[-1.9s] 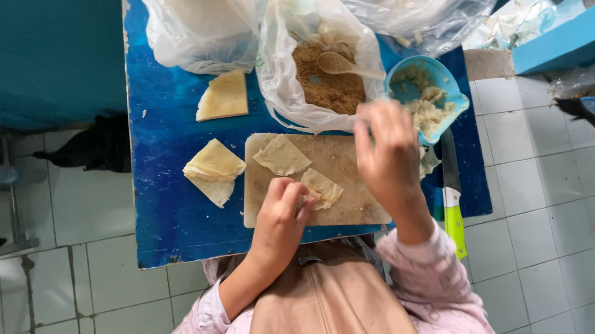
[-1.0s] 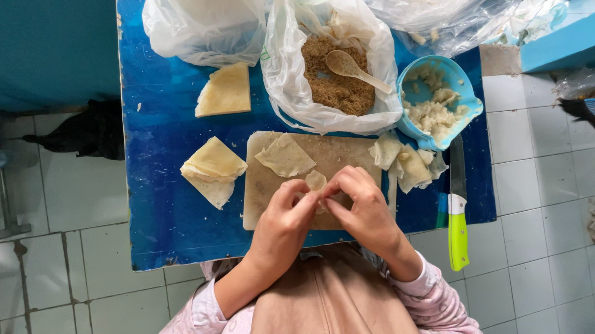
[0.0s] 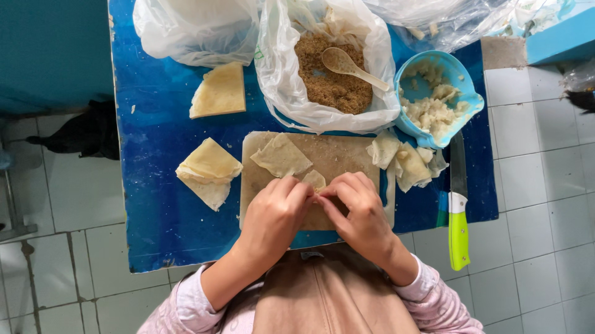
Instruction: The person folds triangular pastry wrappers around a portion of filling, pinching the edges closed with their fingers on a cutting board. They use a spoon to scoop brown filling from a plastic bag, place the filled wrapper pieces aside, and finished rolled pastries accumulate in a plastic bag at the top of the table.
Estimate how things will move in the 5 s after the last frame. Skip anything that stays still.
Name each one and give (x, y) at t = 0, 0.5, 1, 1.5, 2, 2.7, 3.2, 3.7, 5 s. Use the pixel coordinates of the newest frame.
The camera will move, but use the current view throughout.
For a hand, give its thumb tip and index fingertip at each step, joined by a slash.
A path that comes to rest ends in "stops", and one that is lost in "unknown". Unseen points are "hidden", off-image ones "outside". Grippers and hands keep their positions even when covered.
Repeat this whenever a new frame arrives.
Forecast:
thin pastry wrapper: (314, 185) (314, 183) (314, 181) (314, 178) (311, 174) (311, 170) (306, 167) hidden hidden
thin pastry wrapper: (281, 156) (281, 156) (281, 156) (281, 156) (281, 156) (281, 156) (281, 156) (286, 155) (315, 179)
left hand: (308, 200)/(307, 194) (309, 196)/(303, 194) (299, 207)/(310, 187) (302, 197)/(307, 184) (305, 188)/(305, 178) (294, 191)/(305, 162) (268, 166)/(261, 133) (268, 158)/(268, 133) (302, 180)/(295, 177)
right hand: (322, 200)/(325, 195) (322, 197)/(322, 192) (325, 197)/(323, 187) (320, 192)/(320, 182) (316, 188)/(316, 178) (322, 183)/(317, 161) (316, 168)/(314, 160) outside (364, 71)/(368, 70)

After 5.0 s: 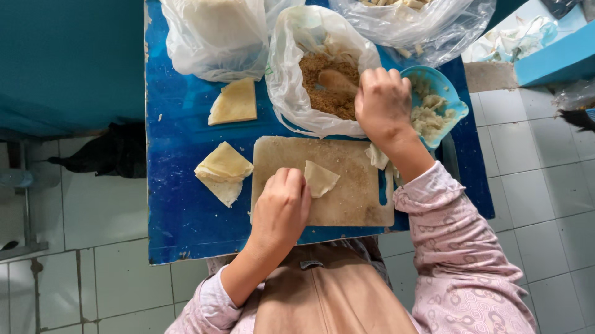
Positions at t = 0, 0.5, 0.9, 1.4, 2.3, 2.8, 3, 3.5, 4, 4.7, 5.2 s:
thin pastry wrapper: (319, 179) (313, 181) (310, 182) (308, 182) (311, 182) (306, 183) (305, 182) (304, 178) (305, 178) (302, 175) (301, 173)
small plastic spoon: (342, 83) (337, 82) (341, 145) (329, 183) (327, 66) stops
left hand: (306, 186)/(299, 183) (300, 189)/(290, 177) (293, 189)/(288, 176) (295, 192)/(289, 169) (305, 195)/(299, 186) (305, 197)/(298, 182) (304, 199)/(298, 179) (303, 210)/(304, 192) (302, 191)/(295, 186) (300, 187)/(291, 187) (287, 200)/(295, 180)
right hand: (361, 88)/(364, 88) (360, 80)/(360, 82) (371, 142)/(368, 142) (355, 191)/(348, 182) (332, 177)/(341, 172) (324, 183)/(322, 173) (317, 190)/(320, 180) (328, 204)/(316, 189) (315, 189)/(315, 184) (311, 184)/(314, 180) (312, 192)/(306, 180)

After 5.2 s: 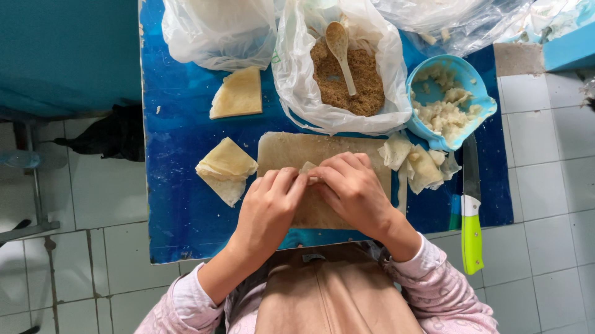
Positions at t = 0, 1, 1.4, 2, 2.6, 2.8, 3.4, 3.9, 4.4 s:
thin pastry wrapper: (309, 172) (306, 164) (301, 163) (308, 159) hidden hidden hidden hidden hidden
small stack of yellowish pastry wrappers: (226, 160) (226, 160) (226, 160) (226, 160) (226, 160) (226, 160) (223, 139) (287, 175) (295, 186)
left hand: (293, 196)/(302, 175) (293, 187)/(300, 158) (268, 170)/(255, 137) (246, 163)/(220, 132) (223, 159)/(215, 140) (217, 158)/(217, 145) (227, 174)/(224, 169) (287, 173)/(291, 153) (293, 177)/(295, 166)
right hand: (319, 188)/(313, 175) (321, 179)/(313, 160) (317, 173)/(308, 152) (319, 167)/(314, 158) outside unknown

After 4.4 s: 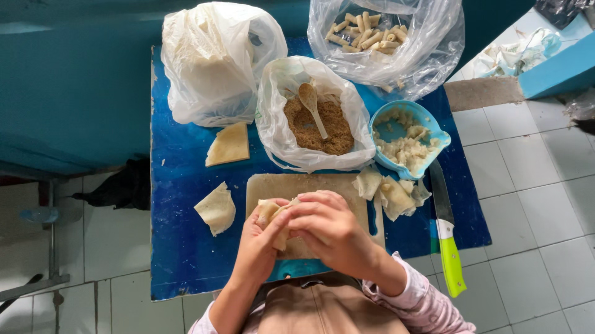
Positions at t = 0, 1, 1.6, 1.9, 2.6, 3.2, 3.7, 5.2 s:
small stack of yellowish pastry wrappers: (274, 218) (267, 208) (299, 212) (248, 206) (293, 222) (285, 211) (260, 214) (373, 175)
thin pastry wrapper: hidden hidden hidden hidden hidden (308, 210) (296, 206) (300, 200)
left hand: (284, 213)/(287, 203) (264, 193)/(281, 176) (287, 208)/(295, 184) (258, 207)/(266, 196) (289, 212)/(301, 208) (295, 214)/(291, 207) (252, 207)/(276, 191) (279, 228)/(277, 221)
right hand: (303, 225)/(299, 217) (306, 199)/(309, 189) (323, 199)/(317, 199) (343, 190)/(337, 189) (309, 246)/(309, 233) (318, 209)/(322, 202) (311, 211)/(309, 200) (380, 180)/(383, 177)

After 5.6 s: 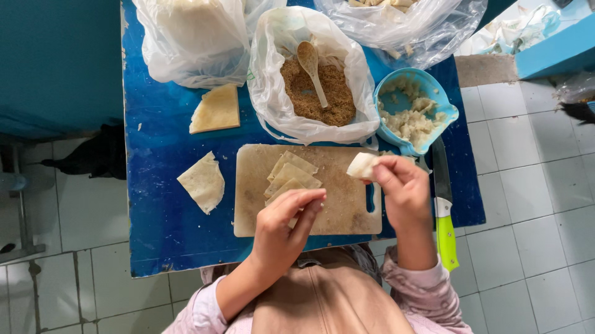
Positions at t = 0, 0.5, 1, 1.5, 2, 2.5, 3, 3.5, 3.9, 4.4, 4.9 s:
small stack of yellowish pastry wrappers: (363, 166) (383, 152) (371, 159) hidden hidden hidden hidden hidden hidden hidden hidden
thin stack of pale pastry wrappers: (203, 182) (203, 182) (213, 179) (275, 212) (300, 220) (306, 208) (273, 196) (304, 228) (290, 209) (297, 214) (297, 214)
thin pastry wrapper: hidden hidden hidden hidden hidden hidden (374, 163) (363, 157) stops
left hand: (317, 204)/(321, 190) (283, 189)/(283, 179) (203, 169)/(196, 168) (246, 199)/(248, 177) (290, 211)/(296, 209) (310, 226)/(303, 211) (250, 198)/(253, 191) (289, 220)/(289, 208) (282, 216)/(277, 200) (280, 217)/(278, 207) (281, 217)/(276, 206)
right hand: (376, 169)/(369, 164) (378, 166)/(380, 162) (284, 195)/(282, 182) (292, 202)/(284, 202) (318, 222)/(322, 206) (317, 217)/(312, 216) (394, 166)/(388, 164) (319, 218)/(310, 204) (303, 203)/(298, 192) (395, 147)/(404, 134) (394, 142)/(401, 133)

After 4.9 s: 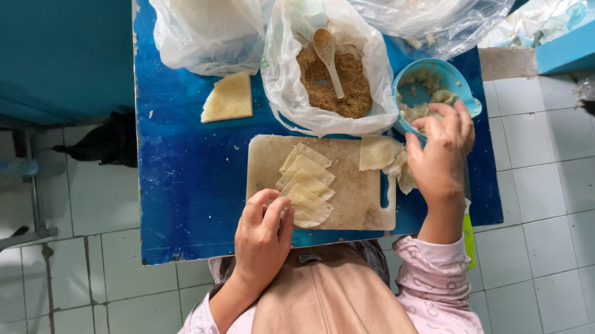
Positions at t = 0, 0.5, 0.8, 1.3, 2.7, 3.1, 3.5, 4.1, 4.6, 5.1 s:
left hand: (290, 210)/(285, 199) (289, 215)/(290, 200) (291, 215)/(292, 199) (294, 214)/(294, 199) (297, 194)/(298, 165) (297, 194)/(297, 166) (295, 194)/(294, 166) (287, 191)/(291, 166) (281, 194)/(274, 189) (281, 200)/(274, 198)
right hand: (408, 136)/(416, 128) (344, 202)/(311, 188) (353, 199)/(317, 180) (352, 191)/(320, 171) (356, 163)/(314, 142) (340, 160)/(310, 139) (402, 155)/(389, 130) (375, 165)/(372, 141) (339, 81)/(352, 47) (342, 153)/(340, 124)

